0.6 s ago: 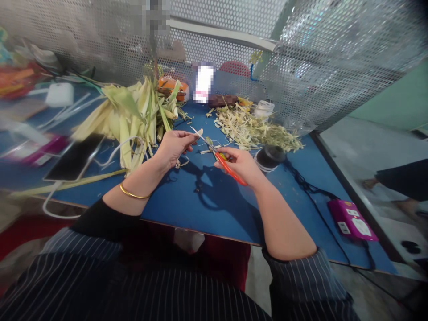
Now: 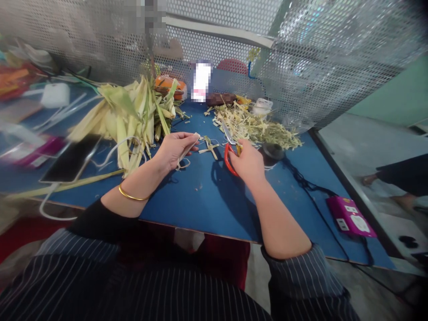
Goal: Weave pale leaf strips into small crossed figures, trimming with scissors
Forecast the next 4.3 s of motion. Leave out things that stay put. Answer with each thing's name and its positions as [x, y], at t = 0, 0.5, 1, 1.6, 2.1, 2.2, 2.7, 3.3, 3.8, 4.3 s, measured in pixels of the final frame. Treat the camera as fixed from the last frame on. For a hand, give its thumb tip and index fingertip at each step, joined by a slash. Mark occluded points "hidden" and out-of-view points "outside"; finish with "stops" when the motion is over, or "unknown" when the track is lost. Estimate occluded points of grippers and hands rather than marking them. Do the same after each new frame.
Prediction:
scissors with red and yellow handles: [231, 149] [227, 161] [227, 161] [227, 161] [227, 161] [227, 161] [227, 161] [227, 161] [227, 161] hidden
pale leaf strip: [193, 143] [207, 148] [217, 150] [219, 139] [214, 154] [214, 154] [213, 156] [202, 145] [202, 139] [199, 137]
left hand: [200, 136]/[198, 139] [212, 148]/[209, 144] [214, 155]/[213, 157] [196, 129]/[193, 143] [216, 156]/[214, 161] [215, 155]/[213, 161] [210, 153]/[209, 156] [215, 149]/[213, 153] [212, 149]/[210, 153] [211, 148]/[205, 153]
right hand: [230, 151]/[237, 144] [222, 151]/[223, 150] [234, 141]/[233, 149] [246, 136]/[244, 145] [223, 148]/[223, 155] [224, 147]/[223, 153] [222, 154]/[222, 155] [216, 151]/[219, 149] [213, 154]/[219, 150] [213, 159]/[208, 154]

